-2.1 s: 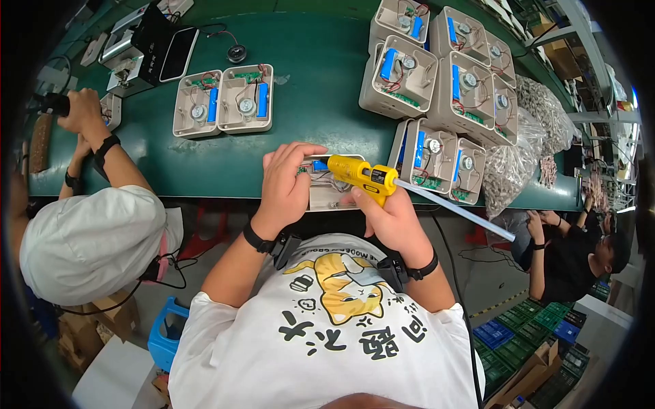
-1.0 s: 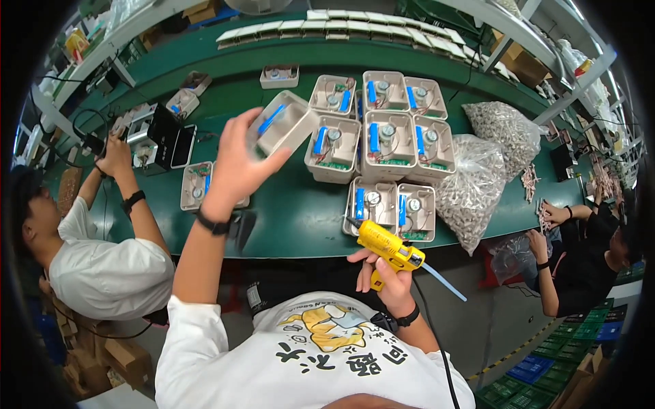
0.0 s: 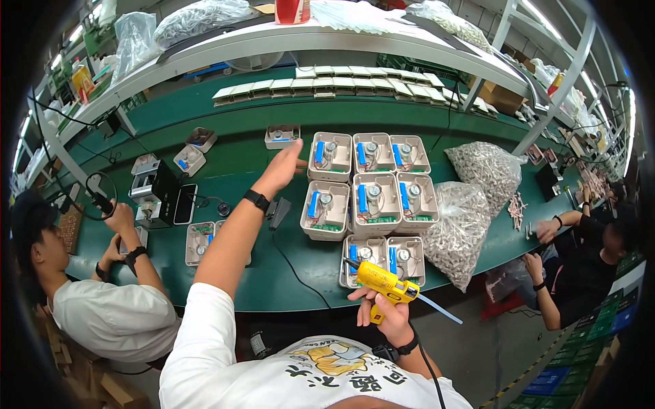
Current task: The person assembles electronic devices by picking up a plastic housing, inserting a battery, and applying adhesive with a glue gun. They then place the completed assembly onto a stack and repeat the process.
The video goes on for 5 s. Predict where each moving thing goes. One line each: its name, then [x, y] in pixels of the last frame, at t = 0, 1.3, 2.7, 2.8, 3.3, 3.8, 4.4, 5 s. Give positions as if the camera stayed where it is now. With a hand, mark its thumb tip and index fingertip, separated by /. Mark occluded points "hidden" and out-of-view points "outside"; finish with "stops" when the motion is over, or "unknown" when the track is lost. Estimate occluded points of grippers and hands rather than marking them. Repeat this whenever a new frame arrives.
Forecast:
yellow hot glue gun: [387, 284] [375, 290] [321, 287] [317, 285] [335, 286] [341, 287] stops
beige plastic housing: [283, 136] [276, 284] [292, 291] [292, 291] [292, 291] [292, 291] [293, 291] [300, 292]
blue cylindrical battery: hidden [289, 284] [265, 263] [267, 262] [282, 270] [295, 276] [298, 279] [303, 280]
left hand: [300, 141]/[302, 149] [292, 309]/[283, 307] [270, 273]/[268, 264] [271, 273]/[269, 264] [275, 277]/[274, 265] [289, 285]/[284, 276] [286, 277]/[286, 271] [299, 280]/[297, 274]
right hand: [379, 297]/[367, 295] [368, 305]/[357, 303] [320, 300]/[319, 300] [313, 300]/[314, 301] [328, 298]/[327, 299] [336, 300]/[338, 304] [336, 297]/[334, 293] [338, 297]/[338, 300]

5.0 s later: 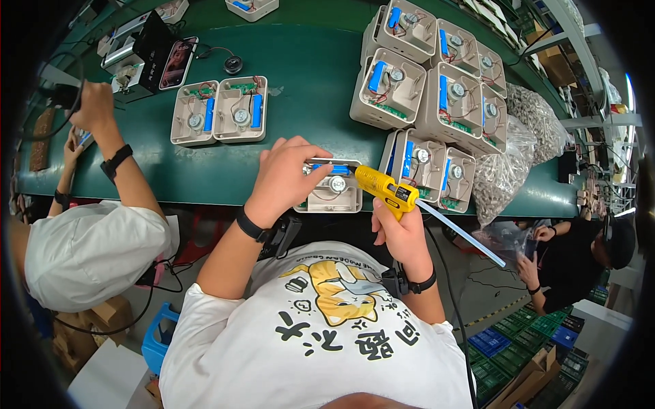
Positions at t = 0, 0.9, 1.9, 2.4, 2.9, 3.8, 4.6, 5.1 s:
yellow hot glue gun: [387, 189] [388, 195] [387, 199] [365, 193] [383, 192] [455, 221] [478, 214] [483, 221]
beige plastic housing: [329, 186] [330, 188] [328, 188] [327, 188] [326, 165] [412, 85] stops
beige plastic housing: [252, 7] [252, 7] [252, 7] [252, 7] [252, 7] [252, 7] [320, 2] [308, 8]
blue cylindrical battery: [332, 170] [333, 171] [334, 170] [331, 171] [323, 150] [392, 73] stops
left hand: [327, 169]/[325, 160] [335, 176]/[332, 164] [313, 172]/[330, 161] [302, 179]/[330, 159] [299, 161]/[309, 145] [382, 115]/[419, 41] [305, 12]/[307, 3] outside
right hand: [376, 202]/[372, 203] [378, 206]/[372, 201] [375, 210]/[370, 208] [356, 208]/[353, 209] [371, 208]/[363, 194] [441, 234]/[429, 224] [467, 226]/[457, 217] [473, 227]/[467, 216]

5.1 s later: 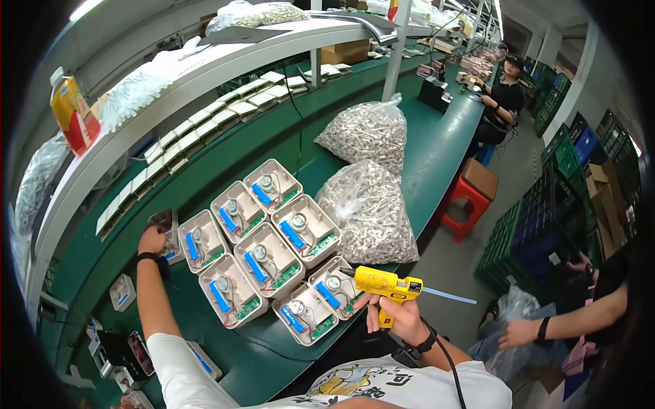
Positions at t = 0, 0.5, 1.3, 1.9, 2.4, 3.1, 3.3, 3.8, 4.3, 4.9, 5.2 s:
yellow hot glue gun: [387, 285] [380, 284] [395, 283] [382, 308] [364, 321] [358, 319] [358, 315] [353, 321] [385, 304] [367, 310] [357, 322]
beige plastic housing: [172, 246] [172, 256] [165, 256] [201, 361] [198, 365] [196, 368] [181, 360] [191, 361] stops
beige plastic housing: [163, 222] [164, 228] [142, 238] [160, 350] [162, 361] [157, 364] [156, 374] hidden hidden [175, 385] [175, 385]
beige plastic housing: [122, 292] [122, 292] [122, 292] [122, 292] [122, 292] [122, 292] [122, 292] [122, 292] [152, 255] [144, 269] [186, 323]
left hand: [162, 234]/[162, 230] [165, 247]/[163, 242] [153, 249]/[153, 243] [181, 351]/[178, 346] [177, 359]/[174, 359] [178, 367]/[174, 366] [165, 367]/[164, 372] [171, 347]/[169, 353] [154, 284]/[144, 268] [141, 278]/[134, 277] [194, 353]/[183, 363]
right hand: [383, 300]/[371, 299] [376, 299]/[365, 298] [392, 299]/[381, 302] [383, 321]/[371, 320] [365, 332]/[354, 335] [360, 330]/[349, 333] [360, 326]/[349, 328] [356, 335]/[345, 335] [382, 318]/[371, 318] [365, 326]/[351, 323] [358, 337]/[345, 338]

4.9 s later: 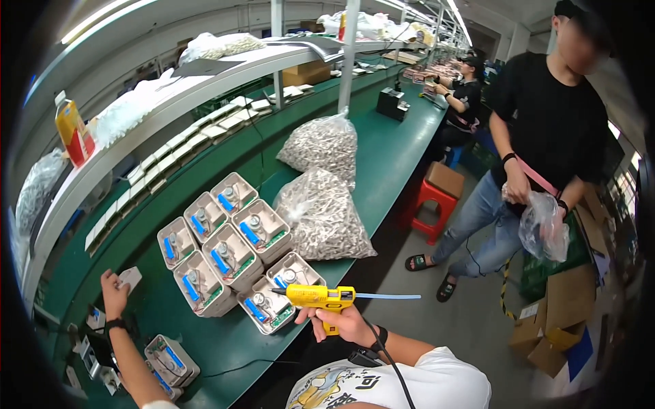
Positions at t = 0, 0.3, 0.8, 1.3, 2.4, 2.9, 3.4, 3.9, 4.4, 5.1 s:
yellow hot glue gun: [320, 298] [311, 308] [301, 326] [304, 328] [288, 330] [264, 353] [267, 345] [278, 338] [283, 335] [285, 334]
beige plastic housing: [129, 279] [165, 317] [230, 370] [231, 370] [245, 369] [247, 368] [247, 368] [247, 368] [247, 368] [254, 369]
blue cylindrical battery: hidden hidden [236, 372] [223, 359] [238, 360] [219, 351] [220, 355] [231, 360] [237, 360] [244, 359]
left hand: [126, 286]/[120, 285] [170, 341]/[160, 350] [249, 382]/[245, 389] [240, 376]/[214, 365] [237, 367]/[232, 371] [229, 365]/[228, 367] [230, 367]/[226, 369] [238, 366]/[230, 363] [245, 366]/[237, 362] [242, 363]/[239, 358]
right hand: [320, 312]/[307, 310] [313, 322]/[301, 323] [306, 340]/[289, 335] [308, 344]/[289, 336] [291, 345]/[283, 343] [270, 365]/[272, 362] [269, 358]/[271, 357] [280, 349]/[286, 349] [284, 346]/[283, 343] [286, 348]/[288, 345]

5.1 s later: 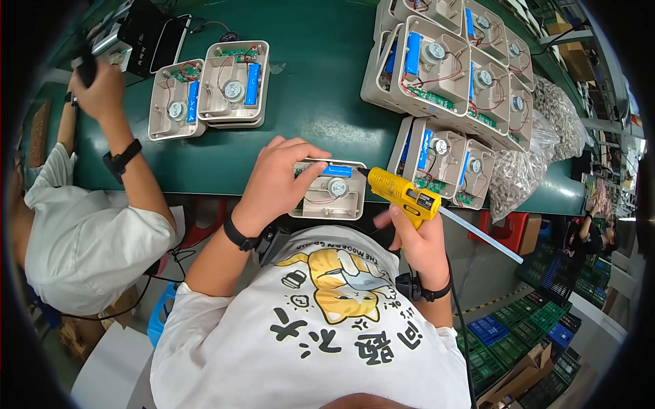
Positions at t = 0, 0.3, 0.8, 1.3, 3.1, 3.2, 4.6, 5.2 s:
yellow hot glue gun: [403, 195] [396, 200] [383, 198] [369, 194] [493, 225] [493, 223] [494, 244] [492, 249]
beige plastic housing: [330, 189] [330, 189] [331, 190] [329, 189] [485, 172] stops
beige plastic housing: outside outside outside outside outside outside outside [339, 75]
blue cylindrical battery: [336, 171] [335, 168] [331, 170] [329, 169] [474, 165] stops
left hand: [322, 168]/[324, 159] [321, 165]/[323, 158] [303, 179]/[322, 152] [298, 180]/[322, 151] [443, 210]/[481, 180] [438, 211]/[476, 183] outside [312, 140]/[310, 115]
right hand: [391, 210]/[386, 204] [387, 214]/[382, 210] [376, 209]/[370, 199] [361, 211]/[358, 208] [482, 230]/[477, 218] [482, 228]/[477, 216] [484, 251]/[475, 238] [478, 258]/[468, 246]

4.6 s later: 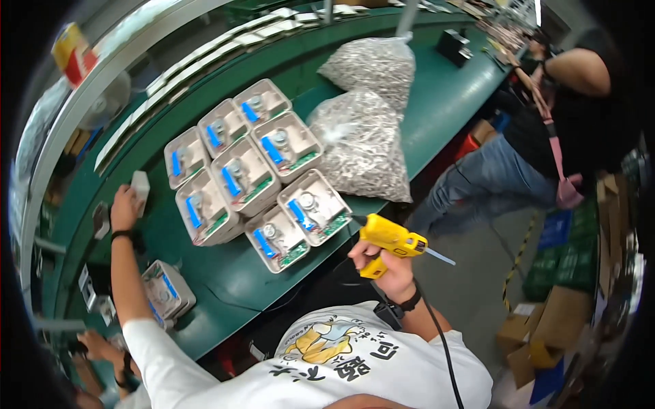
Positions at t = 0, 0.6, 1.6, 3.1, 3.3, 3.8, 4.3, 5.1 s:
yellow hot glue gun: [392, 238] [384, 248] [339, 270] [261, 289] [263, 291] [286, 276] stops
beige plastic housing: [138, 191] [167, 277] [247, 300] [252, 302] stops
blue cylindrical battery: hidden hidden [247, 284] [226, 296] [226, 296] [240, 289] [244, 290] [248, 287]
left hand: [136, 204]/[132, 199] [181, 308]/[170, 301] [236, 286]/[234, 286] [231, 306]/[223, 298] [230, 306]/[221, 296] [239, 299]/[232, 291] [244, 298]/[236, 293] [243, 291]/[239, 282]
right hand: [386, 254]/[371, 252] [377, 268]/[362, 267] [338, 287]/[327, 284] [266, 303]/[269, 299] [267, 304]/[269, 300] [288, 292]/[292, 291] [290, 291]/[293, 290] [288, 287]/[288, 282]

